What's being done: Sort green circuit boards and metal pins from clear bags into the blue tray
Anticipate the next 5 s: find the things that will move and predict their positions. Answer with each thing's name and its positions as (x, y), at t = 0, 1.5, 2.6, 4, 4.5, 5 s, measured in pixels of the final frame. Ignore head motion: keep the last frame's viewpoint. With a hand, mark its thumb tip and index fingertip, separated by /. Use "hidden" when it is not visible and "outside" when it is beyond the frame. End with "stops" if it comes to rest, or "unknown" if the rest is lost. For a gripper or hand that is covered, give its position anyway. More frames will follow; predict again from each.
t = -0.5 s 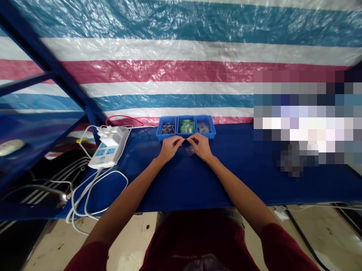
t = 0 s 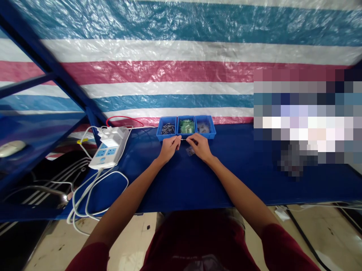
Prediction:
small clear plastic bag: hidden (190, 149) (187, 142) (186, 142) stops
left hand: (181, 136)/(179, 148) (172, 132)/(174, 129) (185, 140)/(185, 139) (184, 140)/(183, 140) (182, 143)/(181, 144) (184, 141)/(183, 142)
right hand: (187, 138)/(186, 142) (188, 146)/(192, 144) (186, 142)/(185, 140) (187, 140)/(188, 142) (190, 137)/(189, 139) (190, 137)/(187, 138)

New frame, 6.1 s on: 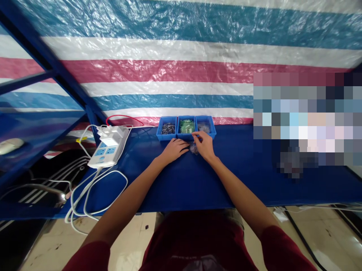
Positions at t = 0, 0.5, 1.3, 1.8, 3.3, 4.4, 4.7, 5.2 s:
small clear plastic bag: (191, 145) (188, 139) (187, 141) (185, 140) (184, 138) (185, 140) (186, 143) (184, 140)
left hand: (189, 150)/(191, 147) (185, 143)/(185, 143) (186, 142)/(183, 138) (185, 141)/(181, 136) (181, 135)/(183, 139) (183, 137)/(184, 139) (185, 141)/(183, 141) (184, 138)/(180, 133)
right hand: (194, 136)/(191, 136) (192, 136)/(189, 133) (187, 140)/(190, 141) (190, 141)/(185, 141) (187, 140)/(186, 142) (188, 140)/(186, 141) (186, 141)/(186, 144) (188, 142)/(184, 137)

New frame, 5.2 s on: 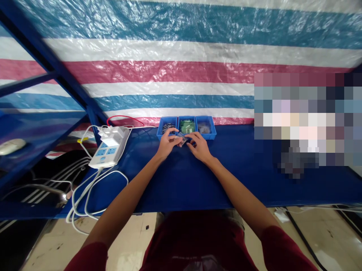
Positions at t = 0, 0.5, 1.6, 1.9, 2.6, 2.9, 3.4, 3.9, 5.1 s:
small clear plastic bag: (184, 140) (186, 140) (196, 125) hidden hidden hidden hidden hidden hidden
small clear plastic bag: (193, 150) (193, 150) (193, 150) (197, 149) (193, 148) (191, 147) (189, 146) (187, 147) (186, 147)
left hand: (184, 139)/(180, 133) (185, 140)/(183, 139) (180, 135)/(181, 138) (193, 152)/(196, 147) (189, 154)/(195, 151) (187, 152)/(193, 148) (187, 151)/(189, 146) (184, 143)/(186, 141) (185, 141)/(183, 142)
right hand: (188, 143)/(184, 138) (188, 140)/(188, 143) (198, 131)/(197, 131) (201, 130)/(201, 126) (203, 142)/(200, 143) (203, 143)/(200, 142) (193, 142)/(191, 144) (193, 140)/(192, 142) (187, 138)/(188, 145)

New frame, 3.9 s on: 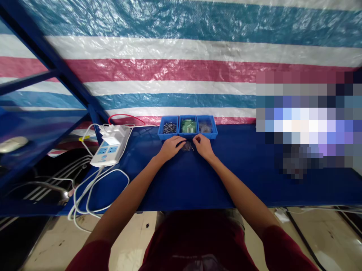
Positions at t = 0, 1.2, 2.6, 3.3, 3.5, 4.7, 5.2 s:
thin metal pin: hidden hidden (185, 139) (185, 138) (185, 139) (174, 130) hidden
left hand: (185, 142)/(187, 140) (186, 140)/(184, 141) (186, 139)/(182, 136) (184, 137)/(183, 143) (184, 137)/(183, 144) (173, 131)/(174, 132) (179, 135)/(181, 133)
right hand: (194, 139)/(193, 141) (188, 137)/(189, 144) (185, 140)/(185, 143) (187, 139)/(187, 143) (187, 139)/(187, 143) (190, 137)/(187, 139) (189, 148)/(191, 147)

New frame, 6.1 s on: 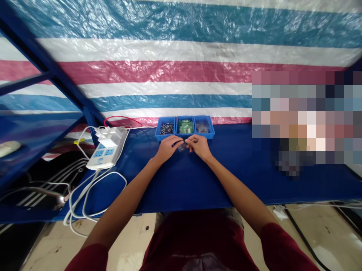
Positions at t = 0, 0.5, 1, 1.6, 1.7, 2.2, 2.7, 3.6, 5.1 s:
left hand: (183, 142)/(183, 141) (165, 129)/(163, 130) (179, 145)/(180, 146) (182, 142)/(182, 143) (182, 141)/(182, 142) (181, 141)/(181, 142) (182, 141)/(182, 142) (182, 141)/(182, 142) (184, 143)/(185, 140)
right hand: (184, 139)/(188, 143) (186, 140)/(185, 144) (183, 149)/(182, 146) (187, 139)/(185, 143) (186, 139)/(185, 143) (185, 142)/(185, 144) (184, 143)/(185, 145) (184, 142)/(185, 143) (187, 137)/(188, 132)

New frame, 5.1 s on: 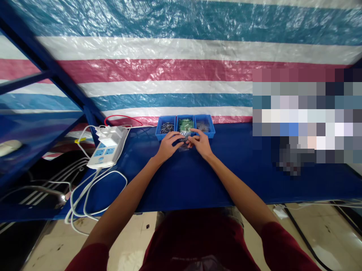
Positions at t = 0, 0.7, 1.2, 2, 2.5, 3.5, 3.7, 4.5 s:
small clear plastic bag: (184, 142) (182, 143) (183, 147) (183, 143) (182, 141) (183, 138) (180, 139) (201, 128)
left hand: (184, 142)/(185, 139) (181, 137)/(178, 143) (176, 131)/(176, 142) (184, 144)/(182, 145) (182, 138)/(181, 142) (179, 135)/(179, 140) (179, 135)/(178, 140) (176, 134)/(176, 142)
right hand: (187, 136)/(188, 131) (183, 146)/(178, 137) (187, 135)/(187, 140) (184, 140)/(184, 141) (187, 139)/(184, 138) (186, 141)/(183, 135) (185, 142)/(182, 142) (200, 128)/(200, 128)

